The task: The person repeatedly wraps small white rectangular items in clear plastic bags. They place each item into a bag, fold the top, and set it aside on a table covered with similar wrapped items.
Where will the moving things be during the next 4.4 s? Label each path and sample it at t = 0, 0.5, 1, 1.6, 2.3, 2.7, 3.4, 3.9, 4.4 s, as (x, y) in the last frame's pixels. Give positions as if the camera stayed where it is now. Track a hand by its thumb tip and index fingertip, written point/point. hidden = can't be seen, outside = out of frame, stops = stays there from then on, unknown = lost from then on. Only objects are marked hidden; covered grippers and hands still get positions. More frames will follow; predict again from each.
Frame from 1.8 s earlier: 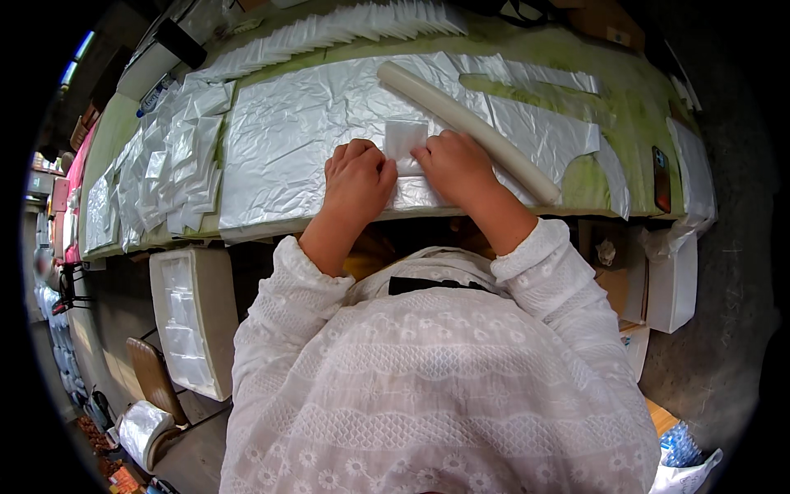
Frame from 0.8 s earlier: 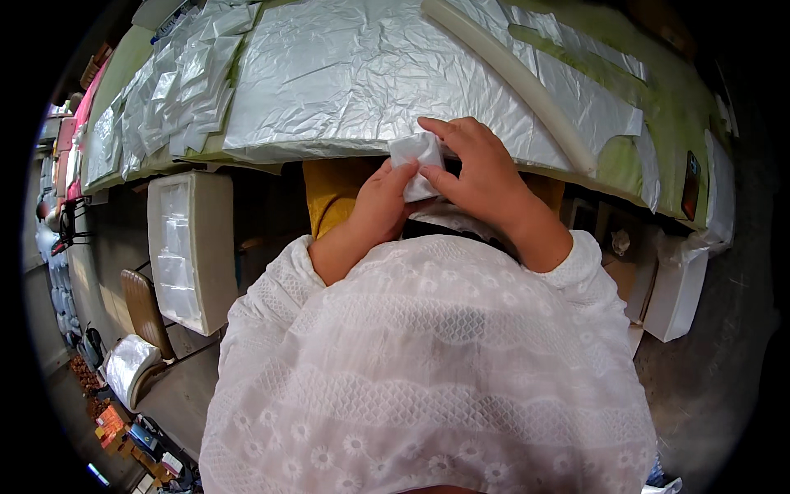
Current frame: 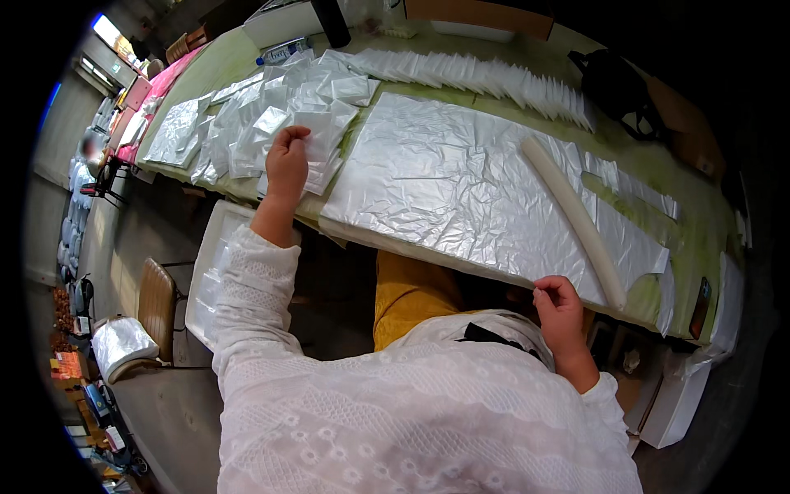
white foam tube: (575, 217) (565, 207) (555, 229) (563, 234) (563, 234) (563, 234) (571, 244) (595, 253) (595, 253)
thin white plastic sheet: (315, 133) (333, 120) (333, 120) (354, 118) hidden hidden hidden hidden hidden
thin white plastic sheet: (469, 191) (469, 191) (469, 191) (469, 191) (469, 191) (469, 191) (469, 191) (469, 191) (485, 196)
left hand: (297, 141)/(305, 134) (313, 126)/(320, 113) (553, 268)/(575, 248) (352, 145)/(362, 125) (352, 126)/(355, 111) (444, 169)/(458, 162) (559, 249)/(581, 224) (596, 292)/(613, 276) (600, 286)/(601, 279)
right hand: (535, 291)/(537, 284) (592, 293)/(601, 265) (549, 297)/(573, 267) (556, 327)/(564, 311) (546, 332)/(553, 316) (548, 328)/(557, 313) (618, 302)/(630, 290) (661, 283)/(672, 272) (655, 295)/(660, 293)

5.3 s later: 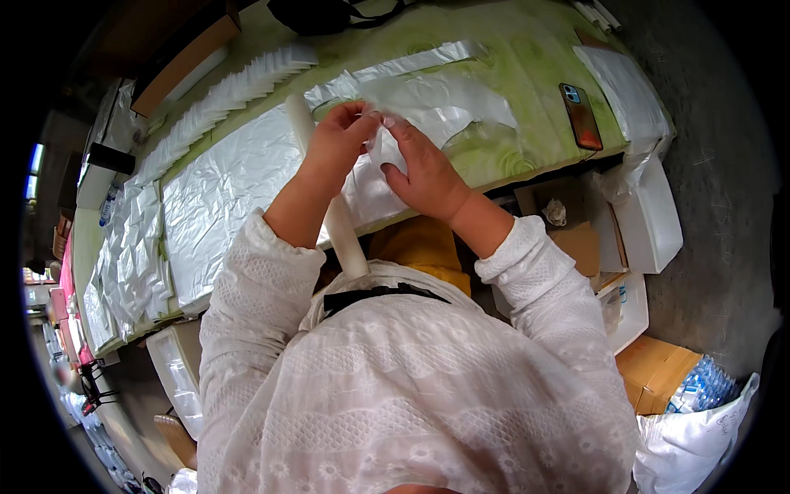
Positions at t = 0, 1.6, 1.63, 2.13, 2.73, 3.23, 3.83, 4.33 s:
white foam tube: (326, 191) (237, 227) (234, 228) (229, 232) (191, 252) (171, 247) (261, 205) (364, 211)
thin white plastic sheet: (370, 154) (292, 183) (289, 183) (267, 189) (226, 218) (186, 220) (278, 167) (265, 165)
left hand: (373, 114)/(366, 107) (261, 236)/(251, 209) (256, 239)/(246, 211) (247, 244)/(232, 216) (195, 270)/(184, 267) (191, 259)/(162, 242) (255, 176)/(230, 162) (243, 168)/(248, 158)
right hand: (394, 159)/(393, 114) (315, 202)/(302, 181) (312, 198)/(299, 176) (253, 198)/(242, 163) (308, 270)/(290, 268) (323, 269)/(308, 269) (296, 266)/(294, 246) (455, 280)/(441, 244)

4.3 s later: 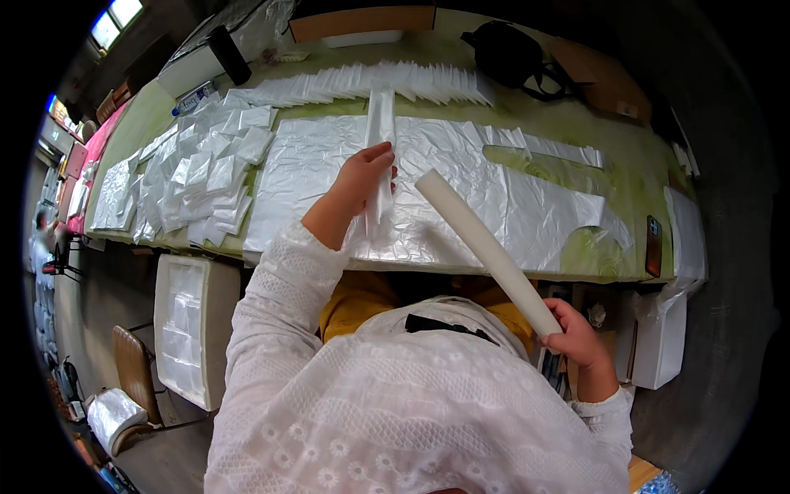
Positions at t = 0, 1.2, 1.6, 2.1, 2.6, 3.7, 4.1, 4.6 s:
white foam tube: (491, 253) (478, 182) stops
thin white plastic sheet: (380, 161) (413, 230) (413, 210) (406, 201) (412, 216) (431, 221) (428, 214) (414, 291)
left hand: (392, 155)/(391, 147) (377, 278)/(395, 242) (405, 246)/(400, 240) (405, 226)/(392, 208) (424, 256)/(418, 201) (422, 233)/(417, 206) (430, 263)/(429, 226) (411, 282)/(418, 271)
right hand: (544, 339)/(536, 306) (431, 271)/(415, 253) (425, 228)/(427, 230) (417, 212)/(425, 215) (422, 235)/(425, 223) (442, 230)/(452, 226) (443, 226)/(441, 197) (429, 282)/(426, 246)

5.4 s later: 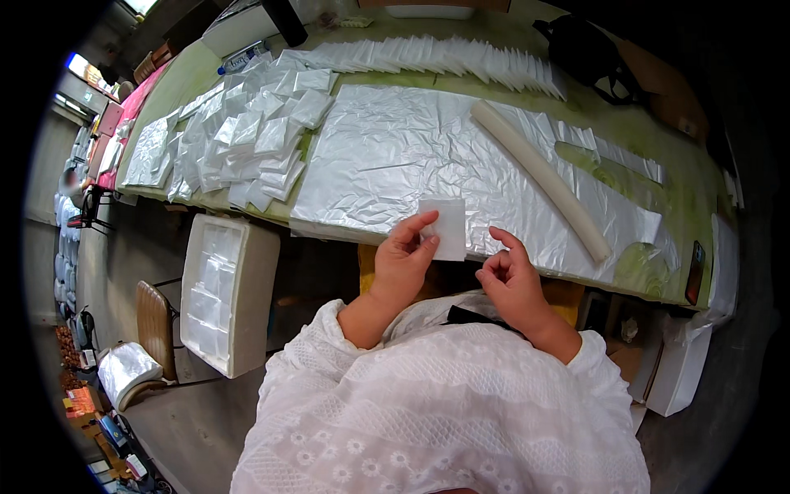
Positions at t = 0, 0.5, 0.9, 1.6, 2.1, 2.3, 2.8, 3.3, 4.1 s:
white foam tube: (543, 177) (543, 177) (542, 187) (530, 210) (530, 210) (530, 210) (530, 210) (530, 210) (545, 222)
thin white plastic sheet: (442, 230) (283, 97) hidden hidden hidden hidden hidden hidden hidden
left hand: (436, 241)/(432, 214) (273, 111)/(281, 91) (367, 120)/(372, 100) (388, 173)/(391, 145) (307, 153)/(309, 133) (310, 153)/(309, 132) (295, 152)/(298, 141) (298, 147)/(305, 133) (552, 246)/(556, 209)
right hand: (479, 276)/(489, 233) (500, 275)/(501, 255) (571, 271)/(582, 240) (558, 308)/(566, 289) (536, 307)/(538, 291) (535, 308)/(537, 290) (538, 308)/(541, 290) (551, 305)/(555, 292) (599, 284)/(605, 275)

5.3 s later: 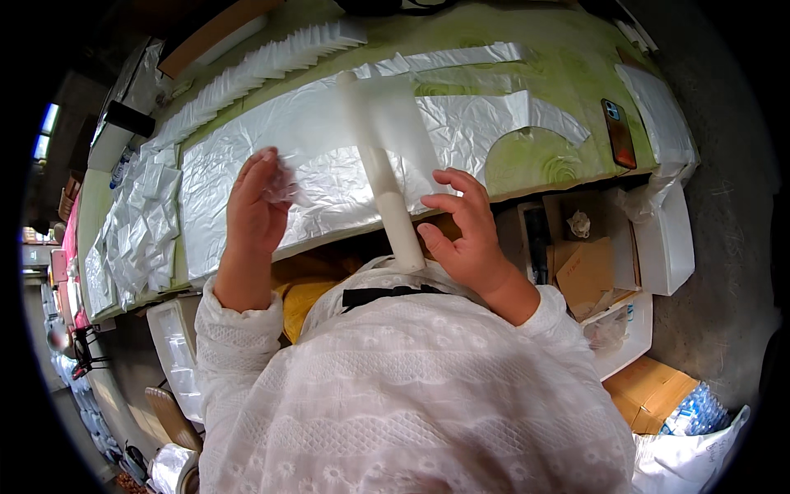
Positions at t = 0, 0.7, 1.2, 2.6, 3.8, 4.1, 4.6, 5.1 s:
white foam tube: (379, 170) (368, 175) (352, 177) (318, 192) (233, 217) (210, 220) (186, 220) (297, 226)
thin white plastic sheet: (339, 142) (343, 146) (333, 150) (339, 163) (262, 187) (232, 186) (200, 189) (305, 165)
left hand: (265, 158)/(273, 150) (350, 168)/(346, 143) (356, 175)/(368, 140) (325, 208)/(319, 175) (234, 249)/(228, 227) (217, 232)/(201, 204) (196, 214)/(181, 204) (281, 195)/(291, 190)
right hand: (423, 228)/(426, 203) (406, 256)/(401, 244) (375, 275)/(367, 257) (395, 118)/(394, 79) (352, 268)/(334, 267) (354, 267)/(337, 266) (364, 260)/(348, 259) (315, 233)/(319, 234)

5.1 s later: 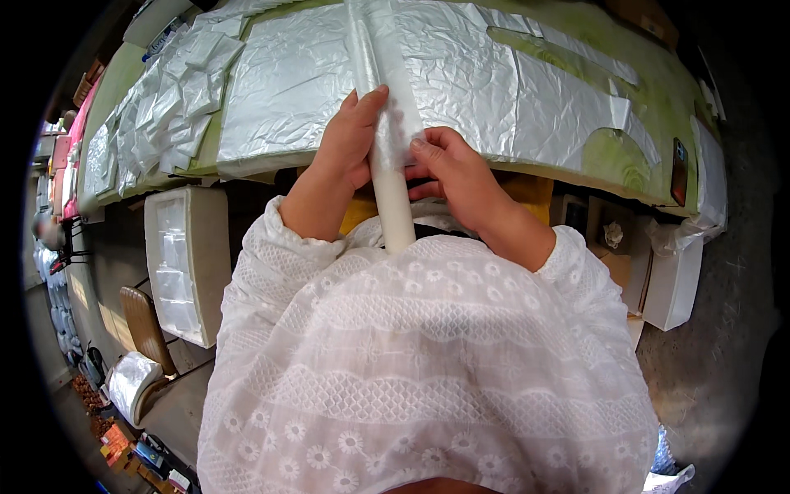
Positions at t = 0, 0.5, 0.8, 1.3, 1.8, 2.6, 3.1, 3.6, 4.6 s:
white foam tube: (383, 130) (384, 104) (399, 102) (475, 79) (450, 68) (492, 62) stops
thin white plastic sheet: (380, 80) (372, 64) (357, 34) (380, 85) (380, 100) (396, 111) (396, 110) (399, 99) (412, 131)
left hand: (381, 90)/(386, 92) (393, 95)/(350, 63) (380, 42)/(340, 18) (387, 94)/(390, 79) (377, 163)/(387, 155) (368, 124)/(376, 94) (356, 85)/(374, 53) (387, 126)/(379, 122) (398, 178)/(422, 132)
right hand: (415, 142)/(409, 146) (388, 154)/(386, 144) (425, 180)/(423, 176) (515, 179)/(520, 134) (503, 124)/(507, 87) (426, 160)/(398, 138) (418, 159)/(401, 138) (409, 108)/(415, 111) (438, 172)/(434, 156)

